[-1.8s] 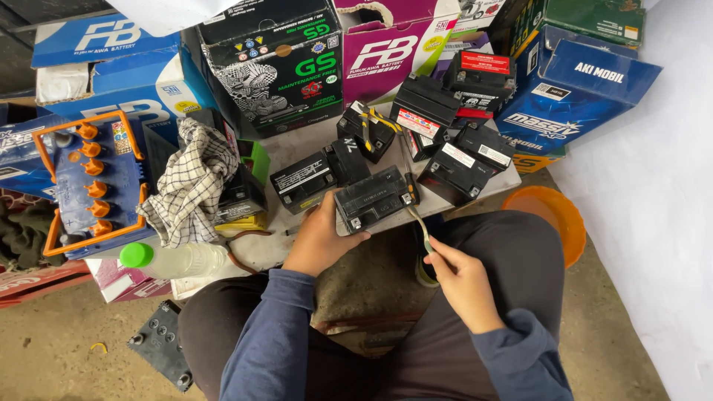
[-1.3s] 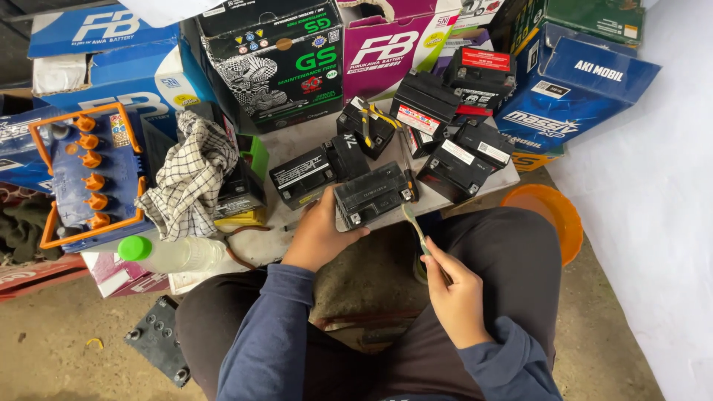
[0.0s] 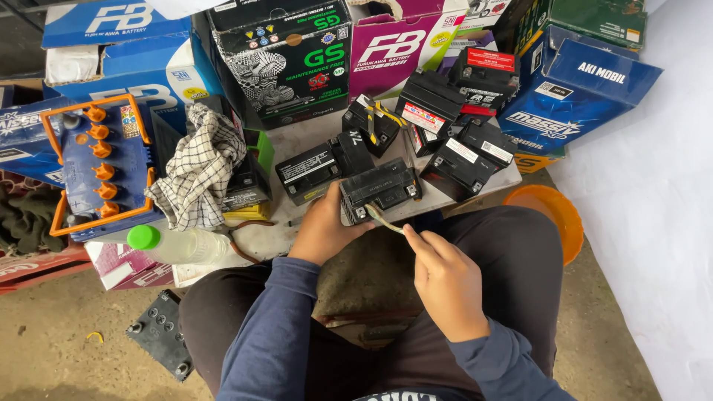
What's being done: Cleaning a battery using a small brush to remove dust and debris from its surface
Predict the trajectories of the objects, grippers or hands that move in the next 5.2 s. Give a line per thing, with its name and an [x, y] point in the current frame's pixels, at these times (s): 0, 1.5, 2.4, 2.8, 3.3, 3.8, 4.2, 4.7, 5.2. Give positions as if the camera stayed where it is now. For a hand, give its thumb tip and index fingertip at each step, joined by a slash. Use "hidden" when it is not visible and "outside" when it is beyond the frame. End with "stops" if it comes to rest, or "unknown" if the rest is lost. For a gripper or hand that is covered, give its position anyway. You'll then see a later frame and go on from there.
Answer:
pale green toothbrush: [399, 229] [409, 228] [402, 234] [407, 231] [411, 236] [417, 241] [435, 231] [413, 243] [417, 246]
left hand: [372, 227]/[351, 186] [385, 222]/[351, 197] [381, 227]/[351, 194] [384, 233]/[350, 195] [387, 230]/[350, 198] [385, 230]/[350, 199] [384, 233]/[350, 197] [380, 238]/[352, 195] [331, 223]/[344, 170]
right hand: [425, 249]/[408, 228] [416, 245]/[414, 222] [414, 250]/[406, 228] [419, 248]/[410, 225] [422, 254]/[417, 233] [430, 263]/[425, 240] [450, 248]/[441, 226] [423, 264]/[419, 242] [426, 266]/[423, 246]

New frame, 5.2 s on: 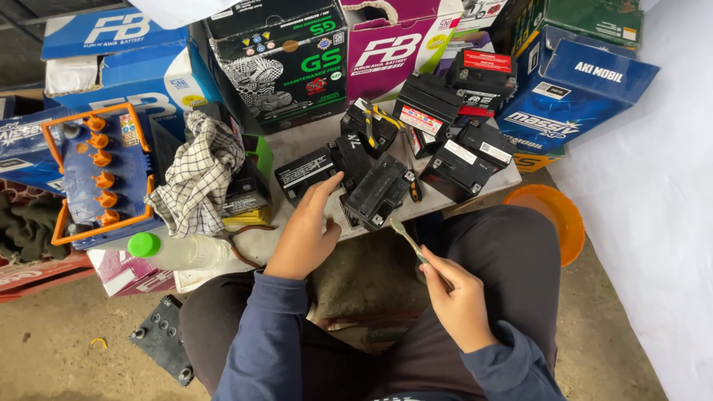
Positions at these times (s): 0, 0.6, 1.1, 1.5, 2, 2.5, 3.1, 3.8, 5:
pale green toothbrush: [417, 248] [411, 247] [398, 248] [432, 236] [434, 189] [405, 167] [407, 230] [411, 243] [431, 223]
left hand: [331, 227]/[342, 174] [329, 222]/[355, 179] [323, 219]/[358, 179] [337, 221]/[360, 175] [374, 240]/[375, 147] [384, 239]/[360, 146] [391, 230]/[360, 154] [390, 224]/[351, 153] [388, 222]/[341, 149]
right hand: [427, 269]/[423, 249] [424, 266]/[419, 246] [416, 263]/[405, 244] [442, 255]/[438, 233] [430, 211]/[434, 196] [404, 187]/[407, 174] [413, 256]/[411, 234] [419, 265]/[416, 245] [435, 247]/[436, 227]

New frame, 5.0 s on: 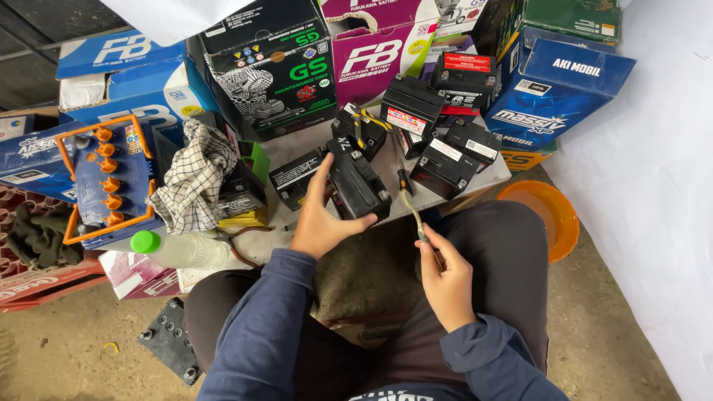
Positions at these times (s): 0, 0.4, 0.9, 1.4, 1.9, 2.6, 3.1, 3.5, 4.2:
pale green toothbrush: [419, 223] [397, 232] [377, 230] [377, 223] [374, 226] [377, 235] [401, 229] [391, 221] [392, 219]
left hand: [376, 222]/[329, 154] [364, 203]/[329, 155] [356, 190]/[335, 157] [353, 184]/[333, 157] stops
right hand: [424, 246]/[424, 227] [406, 250]/[401, 232] [388, 242]/[377, 226] [398, 230]/[379, 218] [398, 228]/[378, 219] [398, 240]/[380, 229] [417, 238]/[402, 223] [411, 230]/[394, 212] [407, 229]/[394, 212]

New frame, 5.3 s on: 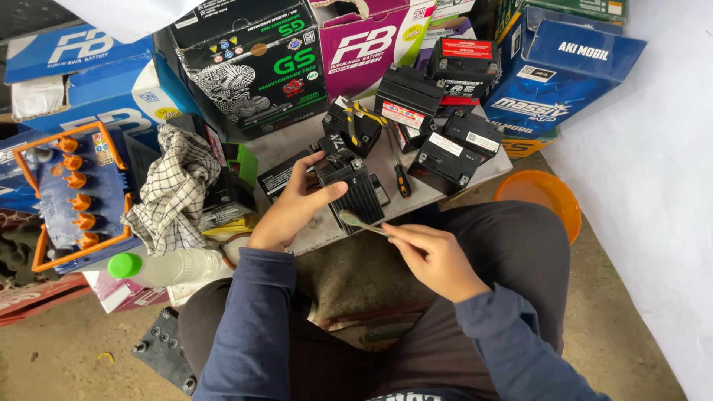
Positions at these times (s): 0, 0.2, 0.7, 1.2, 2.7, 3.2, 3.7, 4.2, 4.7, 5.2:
small black GS battery: [351, 195] [351, 194] [350, 193] [348, 191] [324, 195] [316, 195] stops
pale green toothbrush: [378, 231] [385, 252] [377, 248] [379, 237] [390, 218] [385, 223] [410, 228] [376, 232] [355, 254] [377, 226]
left hand: [348, 183]/[325, 152] [349, 183]/[326, 153] [346, 183]/[324, 154] [344, 180]/[322, 152] [276, 192]/[314, 171] [264, 195]/[299, 169] [263, 201]/[298, 152] stops
right hand: [395, 239]/[380, 221] [402, 259]/[387, 244] [392, 257]/[377, 241] [395, 249]/[382, 231] [386, 249]/[387, 237] [389, 253]/[389, 236] [411, 259]/[410, 244] [384, 260]/[380, 246] [368, 280]/[364, 264] [385, 254]/[381, 239]

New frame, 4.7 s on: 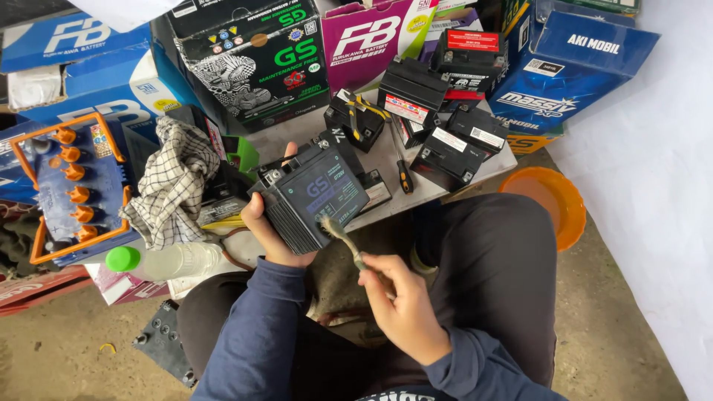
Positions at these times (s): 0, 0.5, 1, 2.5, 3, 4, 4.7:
small black GS battery: [312, 199] [314, 196] [313, 195] [316, 183] [313, 184] [315, 187] [329, 201]
pale green toothbrush: [354, 251] [377, 223] [366, 235] [380, 223] [372, 231] [362, 227] [413, 210]
left hand: [256, 198]/[292, 146] [260, 197]/[294, 149] [258, 194]/[292, 147] [258, 181]/[305, 157] [257, 178]/[307, 157] [251, 182]/[299, 155] [269, 181]/[321, 146]
right hand: [367, 277]/[363, 261] [385, 252]/[381, 236] [375, 260]/[372, 246] [383, 233]/[386, 225] [379, 237]/[381, 231] [370, 246]/[370, 233] [417, 224]/[414, 213]

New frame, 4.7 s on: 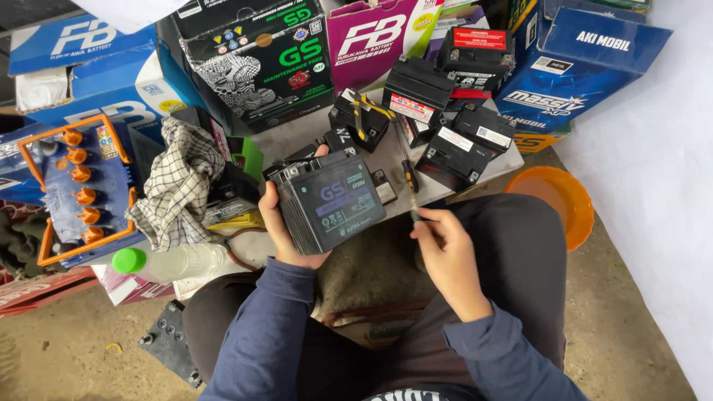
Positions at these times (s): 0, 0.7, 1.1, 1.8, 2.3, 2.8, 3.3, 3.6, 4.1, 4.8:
small black GS battery: [330, 202] [341, 206] [348, 210] [355, 207] [367, 203] [371, 192] [372, 194] [371, 196] [360, 199] [361, 198]
pale green toothbrush: [414, 211] [376, 219] [401, 222] [400, 211] [402, 213] [426, 198] [411, 222] [390, 188] [382, 207] [372, 191]
left hand: [269, 182]/[321, 147] [295, 191]/[321, 149] [303, 199]/[326, 148] [328, 199]/[330, 152] [355, 199]/[337, 149] [378, 217]/[334, 147] [390, 234]/[329, 147] [385, 234]/[322, 147] [376, 240]/[312, 156] [377, 247]/[319, 158]
right hand: [419, 224]/[416, 213] [386, 247]/[381, 233] [404, 233]/[403, 221] [403, 222]/[401, 213] [405, 223]/[403, 214] [430, 217]/[430, 203] [429, 233]/[417, 221] [408, 200]/[399, 190] [405, 219]/[390, 208] [393, 206]/[381, 190]

